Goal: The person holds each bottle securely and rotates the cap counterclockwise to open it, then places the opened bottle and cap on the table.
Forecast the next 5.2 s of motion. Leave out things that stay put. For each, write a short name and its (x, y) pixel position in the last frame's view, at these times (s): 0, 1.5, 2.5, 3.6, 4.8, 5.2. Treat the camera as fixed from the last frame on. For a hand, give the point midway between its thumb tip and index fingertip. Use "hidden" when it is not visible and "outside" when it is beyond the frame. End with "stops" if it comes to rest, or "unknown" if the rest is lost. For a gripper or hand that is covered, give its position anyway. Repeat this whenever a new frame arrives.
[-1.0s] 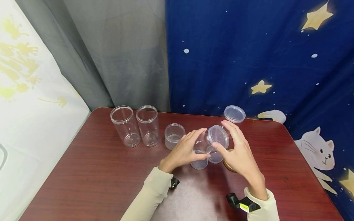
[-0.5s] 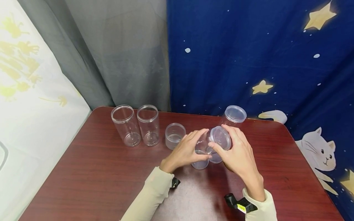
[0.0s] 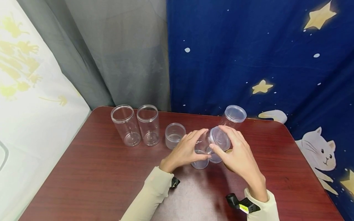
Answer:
clear plastic jar: (204, 142) (204, 143) (204, 142) (203, 138) (198, 131) (196, 130)
small clear screw lid: (220, 138) (221, 139) (220, 139) (224, 137) (235, 137) (238, 137)
left hand: (206, 144) (207, 145) (206, 143) (202, 138) (194, 132) (191, 131)
right hand: (212, 137) (214, 135) (212, 138) (216, 137) (227, 136) (230, 136)

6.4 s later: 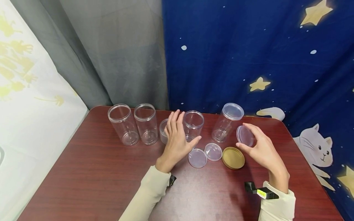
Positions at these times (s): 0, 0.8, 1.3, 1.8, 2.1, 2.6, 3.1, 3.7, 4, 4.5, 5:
left hand: (189, 125) (220, 138) (223, 131) (222, 126) (223, 124) (223, 122) stops

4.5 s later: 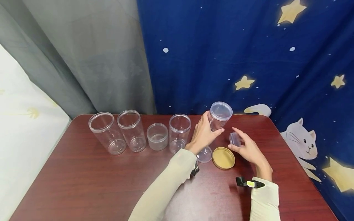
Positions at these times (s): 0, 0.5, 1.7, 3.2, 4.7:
wide clear plastic jar: (216, 123) (215, 125) (209, 143) hidden (207, 146)
wide clear screw lid: (221, 110) (220, 112) (217, 129) hidden (215, 134)
left hand: (213, 120) (212, 121) (208, 139) unknown
right hand: (229, 137) (228, 138) (231, 139) (234, 145) (234, 128)

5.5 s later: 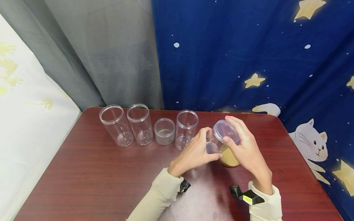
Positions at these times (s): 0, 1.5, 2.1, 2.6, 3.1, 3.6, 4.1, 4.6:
right hand: (220, 127) (215, 129) (216, 134) (217, 138) (221, 129) (220, 129) stops

